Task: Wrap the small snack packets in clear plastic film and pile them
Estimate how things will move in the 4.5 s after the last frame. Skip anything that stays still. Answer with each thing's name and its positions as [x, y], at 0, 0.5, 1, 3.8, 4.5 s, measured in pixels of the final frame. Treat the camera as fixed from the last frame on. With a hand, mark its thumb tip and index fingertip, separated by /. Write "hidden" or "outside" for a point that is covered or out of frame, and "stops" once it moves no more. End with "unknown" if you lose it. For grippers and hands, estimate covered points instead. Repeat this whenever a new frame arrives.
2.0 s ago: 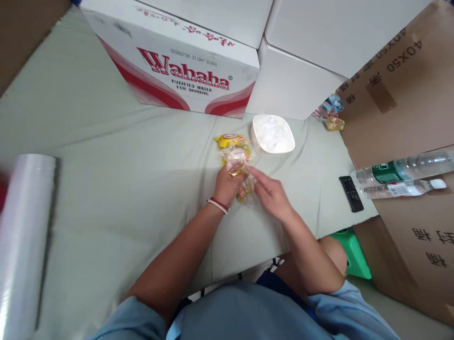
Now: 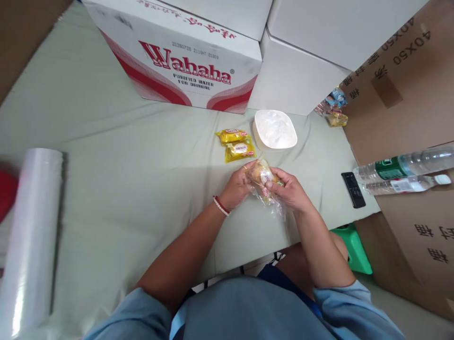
left hand: [263, 185]/[263, 164] [262, 171]/[259, 167] [262, 174]/[264, 170] [261, 177]/[258, 179] [261, 173]/[256, 174]
right hand: [266, 185]/[261, 172] [268, 191]/[270, 168] [272, 175]/[273, 173] unknown

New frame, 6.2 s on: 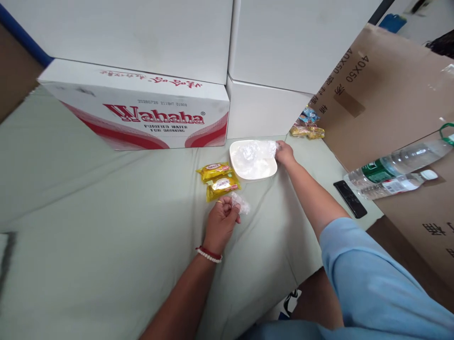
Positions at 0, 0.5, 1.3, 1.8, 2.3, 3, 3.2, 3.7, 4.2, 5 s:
white plastic bowl: [253, 160] [253, 160] [236, 173] [256, 151] stops
clear plastic film sheet: [240, 203] [238, 203] [240, 201] [246, 198] [267, 213] [263, 238] [261, 236] [261, 226] [265, 211] [264, 206]
crumpled wad of clear plastic film: [270, 148] [268, 137] [256, 145] stops
left hand: [242, 203]/[234, 205] [241, 200]/[233, 204] [239, 202]/[234, 204] [245, 205]/[238, 203] [262, 219]/[253, 213] [263, 226]/[255, 223] [260, 222]/[253, 222] [260, 221]/[252, 216] [268, 229]/[251, 201] [252, 212]/[239, 215]
right hand: [272, 147]/[273, 143] [273, 136]/[273, 129] [253, 194]/[249, 184] [261, 175]/[256, 169] [276, 213]/[275, 214] [280, 221]/[273, 225] [275, 256]/[269, 220] [292, 201]/[291, 208] [272, 207]/[272, 213] [278, 203]/[281, 208]

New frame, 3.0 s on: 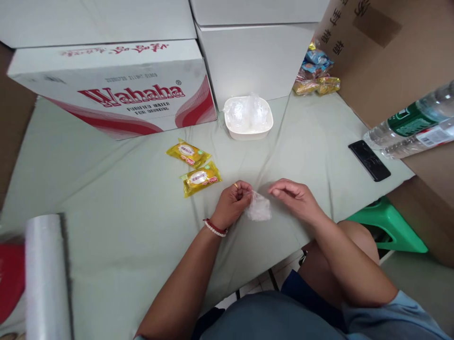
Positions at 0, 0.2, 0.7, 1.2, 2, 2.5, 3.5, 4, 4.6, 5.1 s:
clear plastic film sheet: [258, 207] [257, 205] [255, 196] [259, 182] [257, 177] [247, 180] [243, 184] [254, 186] [252, 192] [248, 202]
left hand: [257, 196]/[251, 194] [254, 193]/[248, 193] [252, 191]/[247, 188] [261, 199]/[246, 174] [243, 184]/[233, 187] [239, 181]/[236, 179] [247, 194]/[237, 171] [233, 188]/[233, 181] [224, 172]/[233, 179] [233, 180]/[248, 177]
right hand: [273, 190]/[268, 194] [265, 222]/[261, 190] [282, 167]/[284, 176] [266, 177]/[268, 183] [270, 172]/[277, 178] [263, 182]/[261, 182] [252, 203]/[249, 187] [288, 170]/[291, 173] [291, 202]/[283, 192] [268, 209]/[249, 173]

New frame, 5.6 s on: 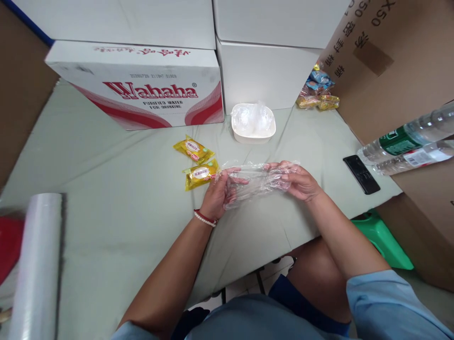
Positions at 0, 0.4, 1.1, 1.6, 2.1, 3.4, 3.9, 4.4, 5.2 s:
clear plastic film sheet: [255, 183] [247, 180] [255, 184] [251, 176] [259, 185] [264, 183] [263, 186] [260, 197] [253, 196]
left hand: [229, 168]/[239, 171] [223, 166]/[236, 169] [223, 169]/[230, 178] [212, 167]/[222, 176] [250, 186]/[247, 181] [249, 183]/[243, 187] [251, 187]/[244, 179] [246, 180]/[252, 186] [233, 171]/[251, 182]
right hand: [282, 178]/[283, 174] [269, 180]/[264, 169] [259, 190]/[249, 190] [287, 169]/[292, 170] [264, 178]/[261, 177] [249, 194]/[247, 195] [255, 183]/[257, 185] [260, 179]/[258, 179] [259, 184]/[257, 186]

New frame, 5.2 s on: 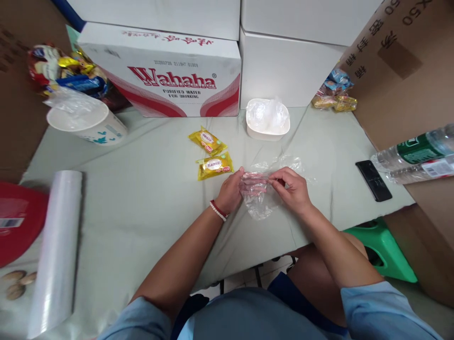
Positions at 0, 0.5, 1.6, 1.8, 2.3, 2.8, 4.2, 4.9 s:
clear plastic film sheet: [264, 192] [270, 199] [273, 201] [275, 194] [276, 184] [259, 207] [252, 226] [251, 228]
left hand: [246, 165]/[262, 177] [256, 175]/[268, 188] [264, 185]/[257, 191] [258, 176]/[250, 182] [235, 164]/[232, 170] [210, 200]/[208, 207] [242, 208]/[239, 212] [242, 198]/[242, 209]
right hand: [270, 180]/[268, 182] [260, 188]/[256, 184] [275, 180]/[274, 186] [285, 182]/[286, 183] [309, 175]/[310, 176] [294, 183]/[294, 184] [259, 218]/[256, 209] [256, 214]/[250, 215]

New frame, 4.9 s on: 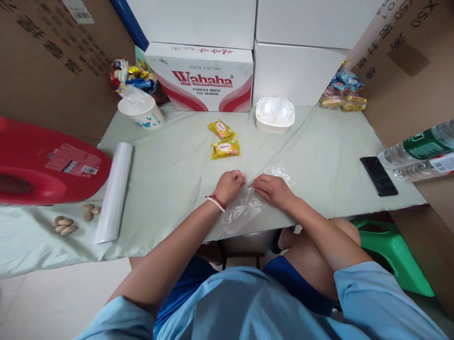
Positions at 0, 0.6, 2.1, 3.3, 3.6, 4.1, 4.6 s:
clear plastic film sheet: [250, 200] [253, 196] [260, 178] [259, 186] [259, 196] [252, 196] [243, 198]
left hand: [245, 175]/[244, 183] [249, 174]/[246, 175] [245, 180]/[242, 184] [247, 184]/[248, 179] [244, 201]/[241, 185] [252, 179]/[252, 166] [239, 181]/[238, 168]
right hand: [255, 188]/[250, 190] [257, 185]/[249, 187] [293, 183]/[291, 184] [273, 217]/[273, 222] [283, 174]/[282, 174] [279, 170]/[277, 170] [254, 194]/[247, 180]

